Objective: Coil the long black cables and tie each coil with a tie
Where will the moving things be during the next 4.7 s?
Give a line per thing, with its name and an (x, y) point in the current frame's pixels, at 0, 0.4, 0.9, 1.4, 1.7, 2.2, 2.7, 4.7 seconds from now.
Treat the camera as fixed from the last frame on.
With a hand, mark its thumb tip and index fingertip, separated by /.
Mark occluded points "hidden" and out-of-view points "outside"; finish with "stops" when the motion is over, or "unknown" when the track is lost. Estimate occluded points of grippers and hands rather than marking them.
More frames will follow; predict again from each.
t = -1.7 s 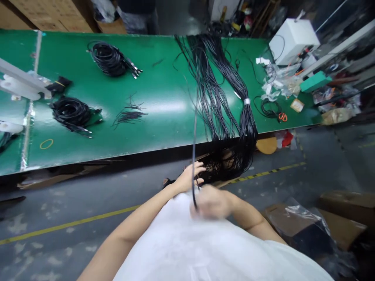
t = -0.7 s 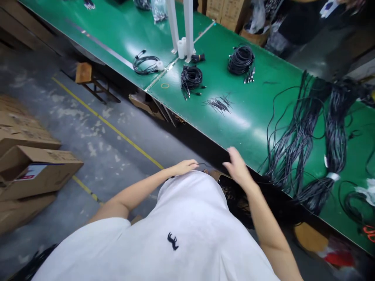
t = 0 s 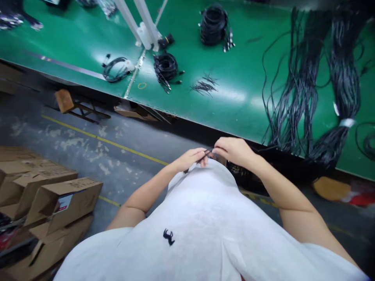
long black cable: (210, 154) (206, 150) (189, 134) (216, 158) (191, 138) (215, 151) (191, 141) (178, 115)
left hand: (209, 153)/(213, 158) (205, 146)/(206, 151) (164, 126)/(173, 129) (211, 156)/(212, 163) (173, 124)/(181, 128) (212, 155)/(210, 160) (179, 128)/(187, 132) (155, 110)/(160, 100)
right hand: (213, 148)/(215, 149) (217, 137)/(214, 139) (239, 131)/(233, 133) (226, 144)/(222, 150) (242, 143)/(237, 146) (230, 146)/(225, 151) (245, 141)/(241, 141) (349, 100)/(335, 107)

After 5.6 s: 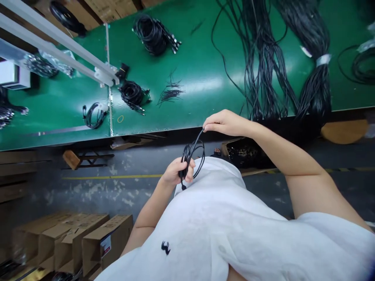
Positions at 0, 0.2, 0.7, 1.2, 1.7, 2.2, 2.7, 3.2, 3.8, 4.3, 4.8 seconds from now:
long black cable: (193, 158) (188, 163) (184, 142) (191, 157) (160, 152) (173, 154) (174, 153) (186, 154) (178, 144) (180, 141) (188, 147)
left hand: (187, 163)/(192, 167) (174, 163)/(180, 164) (189, 151)/(192, 150) (189, 159)/(193, 163) (167, 146)/(170, 143) (148, 152)/(159, 146) (187, 154)/(192, 154) (194, 164)/(199, 167) (182, 147)/(185, 146) (175, 144)/(180, 148) (179, 152)/(187, 158)
right hand: (204, 129)/(203, 133) (215, 124)/(213, 128) (208, 151)/(208, 154) (199, 134)/(199, 139) (211, 164)/(212, 167) (235, 122)/(237, 126) (210, 159)/(210, 162) (210, 160)/(205, 152) (184, 139)/(186, 144) (188, 135)/(186, 135) (187, 136)/(185, 133)

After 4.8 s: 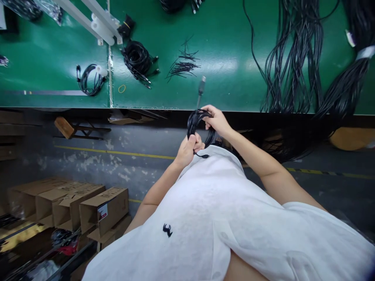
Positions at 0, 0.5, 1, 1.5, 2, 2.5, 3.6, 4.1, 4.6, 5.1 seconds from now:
long black cable: (201, 130) (204, 137) (187, 117) (193, 140) (182, 147) (194, 123) (170, 110) (181, 114) (172, 120) (172, 119)
black twist tie: hidden hidden hidden hidden hidden hidden (202, 77) (188, 123) (178, 126) hidden
left hand: (194, 133)/(198, 141) (195, 133)/(199, 138) (182, 126)/(189, 134) (182, 134)/(189, 142) unknown
right hand: (199, 118)/(198, 115) (197, 120)/(196, 122) (194, 116)/(196, 121) (188, 123)/(183, 126) (180, 134)/(176, 135) (178, 134)/(181, 135) (201, 80)/(203, 76) (188, 127)/(188, 128) (182, 124)/(179, 128) (174, 126)/(176, 126)

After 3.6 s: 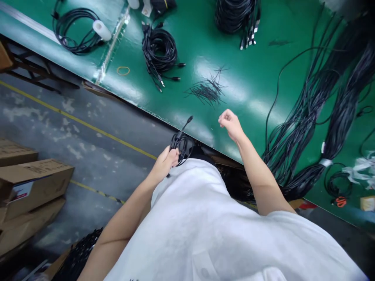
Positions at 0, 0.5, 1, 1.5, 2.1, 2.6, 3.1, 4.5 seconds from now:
long black cable: (180, 147) (188, 152) (176, 153) (177, 153) (181, 159) (178, 167) (177, 131) (191, 148)
black twist tie: (221, 119) (190, 161) (178, 160) hidden hidden hidden hidden hidden
left hand: (178, 147)/(179, 153) (187, 162)/(183, 167) (175, 163)/(178, 162) (183, 161)/(181, 162) (188, 158)/(187, 147) (191, 161)/(191, 156) (176, 149)/(184, 132) (193, 136)/(192, 137)
right hand: (219, 120)/(223, 119) (189, 165)/(188, 165) (184, 161)/(179, 162) (176, 166)/(177, 161) (182, 161)/(184, 158) (188, 157)/(191, 157) (179, 138)/(184, 138) (195, 133)/(194, 135)

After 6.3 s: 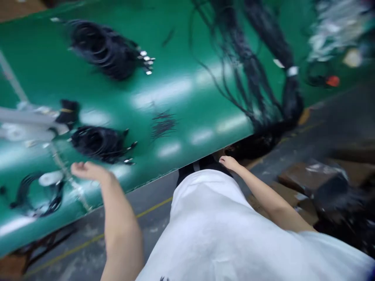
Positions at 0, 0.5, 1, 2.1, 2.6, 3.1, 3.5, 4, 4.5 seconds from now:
long black cable: hidden (251, 128) (251, 131) hidden (309, 159) (226, 188) (211, 192) (249, 198) (219, 203)
left hand: (91, 160)/(85, 160) (186, 168)/(182, 167) (227, 169)/(223, 165) (312, 196)/(317, 166) (241, 175)/(236, 179) (234, 194)/(228, 189) (199, 226)/(196, 211) (254, 210)/(252, 204) (214, 209)/(217, 201)
right hand: (221, 160)/(220, 160) (250, 131)/(252, 130) (252, 134)/(250, 136) unknown

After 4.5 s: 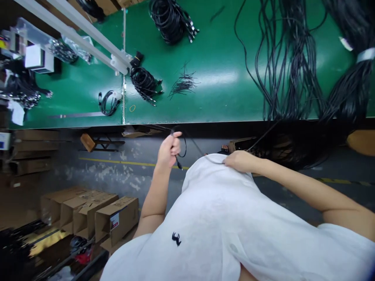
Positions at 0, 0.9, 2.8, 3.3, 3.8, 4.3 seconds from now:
long black cable: (184, 144) (185, 138) (189, 67) (191, 98) (179, 146) (176, 132)
left hand: (173, 135)/(179, 134) (173, 133)/(179, 135) (179, 136)/(181, 143) (192, 139)/(194, 150) unknown

